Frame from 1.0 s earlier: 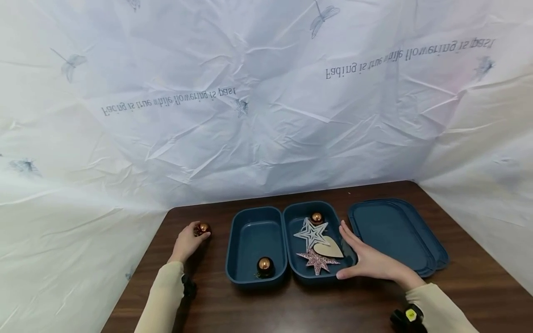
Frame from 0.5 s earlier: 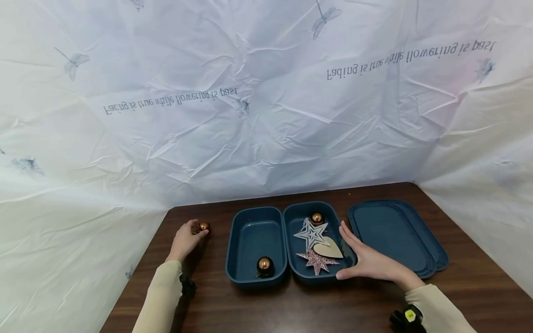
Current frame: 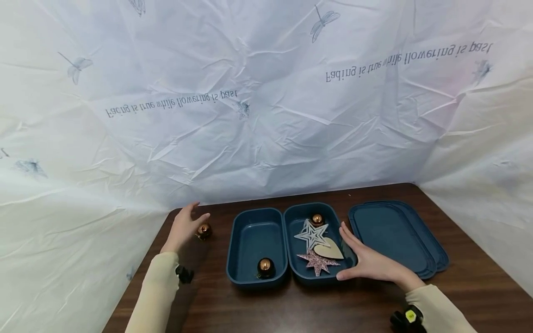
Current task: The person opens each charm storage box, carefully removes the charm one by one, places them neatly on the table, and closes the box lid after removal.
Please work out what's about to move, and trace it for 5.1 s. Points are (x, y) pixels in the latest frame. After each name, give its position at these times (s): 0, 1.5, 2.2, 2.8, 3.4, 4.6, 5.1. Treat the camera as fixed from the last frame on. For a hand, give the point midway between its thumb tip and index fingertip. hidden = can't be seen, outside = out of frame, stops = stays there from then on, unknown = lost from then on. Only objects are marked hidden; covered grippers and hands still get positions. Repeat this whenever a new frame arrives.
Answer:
copper ball ornament: (266, 267) (266, 267) (268, 266) (266, 261) (254, 241) (217, 218) (221, 224)
left hand: (203, 209) (268, 253) (274, 272) (274, 265) (261, 243) (222, 219) (224, 224)

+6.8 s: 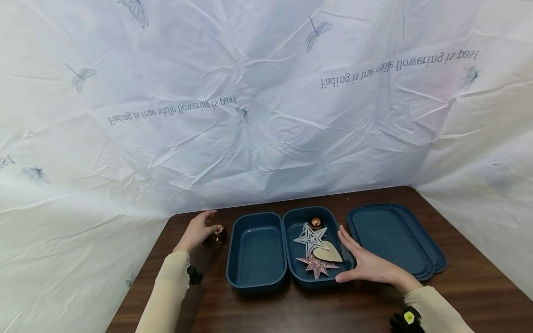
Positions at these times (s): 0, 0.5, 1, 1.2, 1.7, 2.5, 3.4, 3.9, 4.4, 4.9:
copper ball ornament: (316, 223) (316, 223) (316, 223) (316, 223) (316, 223) (316, 223) (317, 223) (317, 222) (318, 216) (323, 206)
left hand: (218, 220) (224, 213) (251, 197) (262, 193) (289, 189) (322, 208) (324, 225) (324, 227) (324, 218) (328, 207)

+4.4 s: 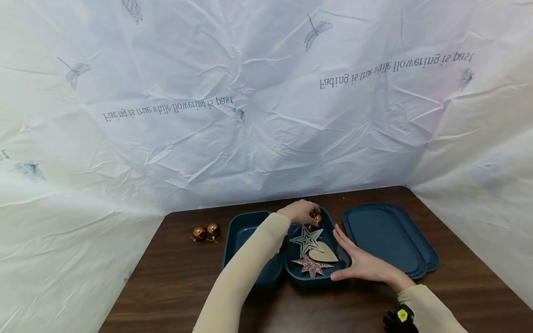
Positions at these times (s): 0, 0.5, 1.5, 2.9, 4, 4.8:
copper ball ornament: (316, 217) (322, 208) (274, 201) (175, 220) (184, 242) (186, 243)
left hand: (322, 220) (327, 208) (277, 201) (174, 220) (183, 242) (184, 241)

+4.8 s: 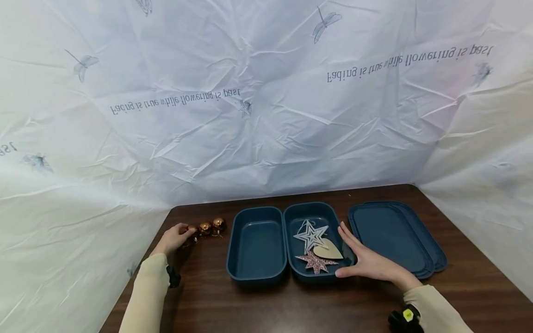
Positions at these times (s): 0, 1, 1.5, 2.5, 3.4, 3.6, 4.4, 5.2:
left hand: (190, 230) (193, 210) (220, 195) (284, 193) (315, 205) (316, 208) (315, 225) (314, 231)

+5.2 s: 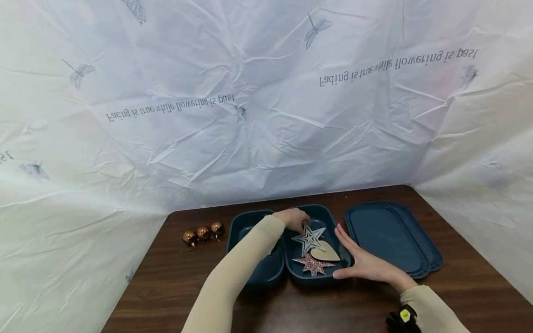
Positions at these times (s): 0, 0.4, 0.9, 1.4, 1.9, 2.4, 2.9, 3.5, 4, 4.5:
white star ornament: (310, 239) (305, 236) (304, 236) (302, 232) (298, 234) (292, 231) (261, 222) (208, 220) (177, 241) (173, 257)
left hand: (310, 232) (305, 226) (303, 224) (301, 221) (292, 225) (284, 225) (249, 219) (191, 223) (158, 249) (155, 263)

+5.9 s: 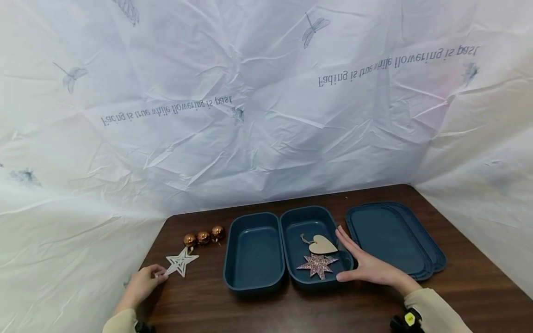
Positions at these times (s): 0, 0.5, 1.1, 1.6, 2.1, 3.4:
left hand: (166, 277) (165, 273) (180, 255) (212, 239) (230, 242) (235, 238)

